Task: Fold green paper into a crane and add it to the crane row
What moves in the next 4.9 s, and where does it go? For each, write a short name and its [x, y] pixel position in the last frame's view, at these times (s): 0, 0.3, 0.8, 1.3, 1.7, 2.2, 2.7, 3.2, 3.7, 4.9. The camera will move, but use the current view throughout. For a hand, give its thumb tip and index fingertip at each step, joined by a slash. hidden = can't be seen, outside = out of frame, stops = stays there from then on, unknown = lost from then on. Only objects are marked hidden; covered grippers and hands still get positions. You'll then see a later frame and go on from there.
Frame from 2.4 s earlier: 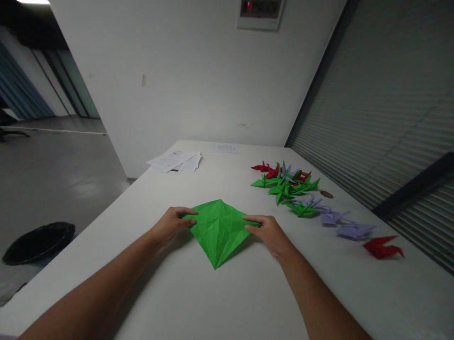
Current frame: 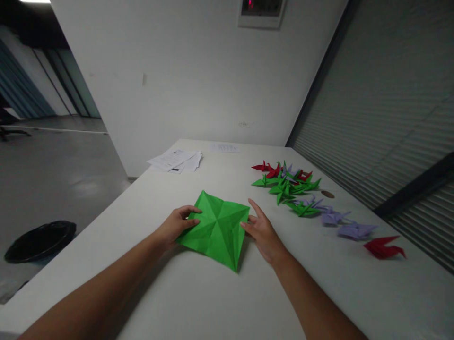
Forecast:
left hand: [202, 221]/[200, 213] [202, 219]/[197, 216] [202, 220]/[197, 214] [201, 220]/[198, 212] [201, 220]/[199, 212] [203, 223]/[202, 214] [204, 219]/[203, 212] [206, 222]/[204, 214] [209, 227]/[207, 217] [205, 220]/[198, 208]
right hand: [242, 222]/[249, 199] [238, 225]/[247, 203] [243, 220]/[254, 212] [236, 229]/[238, 216] [238, 224]/[238, 216] [238, 224]/[235, 218] [237, 224]/[235, 222] [234, 228]/[234, 223] [229, 233]/[228, 220] [236, 227]/[234, 218]

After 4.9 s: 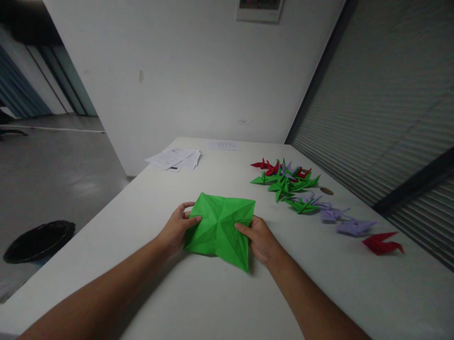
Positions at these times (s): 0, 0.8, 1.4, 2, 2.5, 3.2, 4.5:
green origami paper: [219, 229] [221, 234] [216, 234] [216, 238] [214, 231] [218, 226] [217, 219]
left hand: [204, 218]/[196, 206] [206, 233]/[209, 220] [203, 231]/[211, 217] [206, 227]/[217, 229] unknown
right hand: [235, 225]/[233, 216] [236, 234]/[232, 225] [232, 234]/[226, 223] [237, 230]/[224, 216] [238, 229]/[231, 204] [234, 228]/[237, 206] [239, 222]/[238, 211]

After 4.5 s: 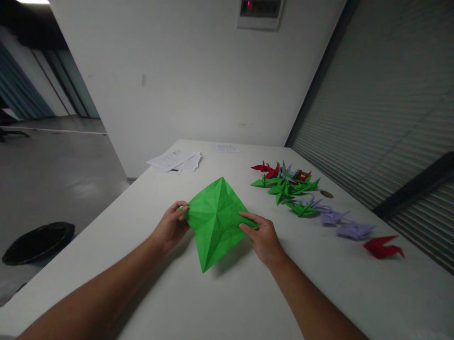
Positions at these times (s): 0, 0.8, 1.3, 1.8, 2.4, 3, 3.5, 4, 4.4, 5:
left hand: [190, 208]/[187, 207] [197, 216]/[194, 209] [196, 213]/[194, 209] [197, 219]/[193, 214] [200, 223]/[196, 212] [200, 219]/[198, 215] [192, 219]/[191, 213] [198, 219]/[196, 214] [199, 227]/[202, 220] [197, 227]/[203, 220]
right hand: [239, 224]/[239, 213] [244, 221]/[241, 214] [244, 221]/[241, 217] [244, 221]/[244, 215] [243, 219]/[251, 203] [237, 226]/[236, 219] [248, 227]/[242, 220] [241, 223]/[241, 218] [234, 234]/[231, 223] [235, 232]/[231, 226]

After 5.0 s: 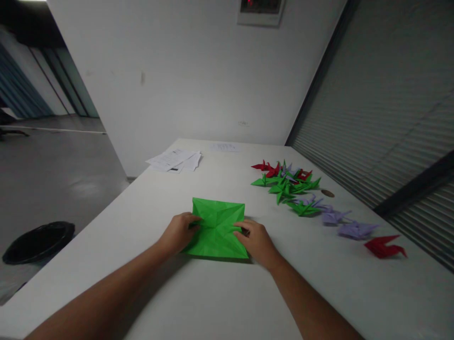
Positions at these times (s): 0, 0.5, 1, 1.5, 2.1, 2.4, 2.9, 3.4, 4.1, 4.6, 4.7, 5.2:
green origami paper: [216, 230] [217, 232] [218, 234] [219, 235] [220, 230] [220, 228] [224, 223] [223, 237] [223, 225] [222, 225] [222, 228] [221, 235]
left hand: [197, 227]/[203, 220] [200, 227]/[205, 228] [203, 234]/[209, 221] [201, 235]/[209, 226] [199, 227]/[203, 222] [204, 227]/[203, 222] [208, 236]/[206, 215] [200, 241]/[205, 224] [198, 223]/[197, 214] [199, 219]/[198, 212] [198, 218]/[198, 214] [198, 218]/[197, 219]
right hand: [235, 232]/[231, 226] [235, 230]/[231, 229] [232, 233]/[228, 233] [233, 232]/[230, 234] [239, 225]/[243, 211] [239, 223]/[249, 206] [239, 223]/[252, 207] [245, 227]/[242, 211] [248, 221]/[247, 210] [249, 219]/[248, 213] [249, 219]/[248, 217] [245, 221]/[247, 223]

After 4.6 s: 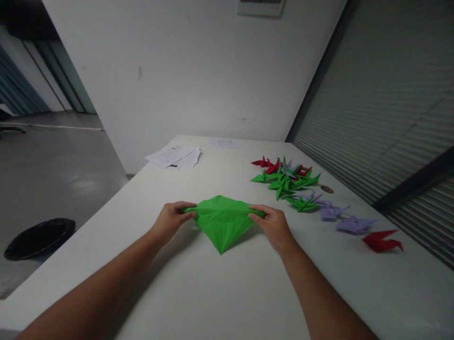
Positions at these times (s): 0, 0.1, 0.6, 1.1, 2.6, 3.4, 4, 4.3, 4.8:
green origami paper: [222, 220] [222, 223] [221, 229] [218, 229] [220, 248] [219, 256] [222, 235] [222, 218] [215, 215]
left hand: [198, 214]/[198, 207] [198, 212]/[198, 209] [198, 213]/[197, 213] [197, 211]/[196, 211] [201, 239]/[202, 220] [205, 242]/[204, 230] [207, 219]/[205, 209] [206, 217]/[204, 209] [202, 216]/[195, 205]
right hand: [248, 214]/[248, 208] [248, 214]/[248, 211] [245, 216]/[247, 218] [243, 220]/[245, 222] [235, 240]/[238, 235] [231, 241]/[234, 231] [235, 226]/[238, 221] [241, 220]/[247, 220] [236, 221]/[243, 223]

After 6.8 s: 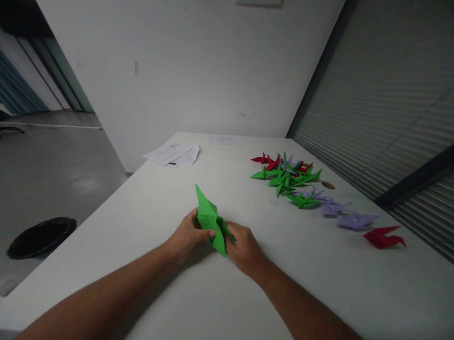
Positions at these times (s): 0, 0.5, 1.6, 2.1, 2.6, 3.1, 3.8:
green origami paper: [212, 222] [212, 219] [215, 257] [214, 259] [214, 258] [224, 243] [222, 243]
left hand: [217, 233]/[212, 213] [211, 224]/[202, 207] [212, 236]/[205, 238] [213, 235]/[207, 230] [216, 237]/[206, 234] [210, 225]/[212, 224] [214, 230]/[208, 232]
right hand: [222, 232]/[220, 240] [223, 231]/[221, 230] [226, 230]/[230, 226] [226, 229]/[229, 226] [225, 227]/[229, 226] [229, 224]/[232, 221] [223, 225]/[226, 226]

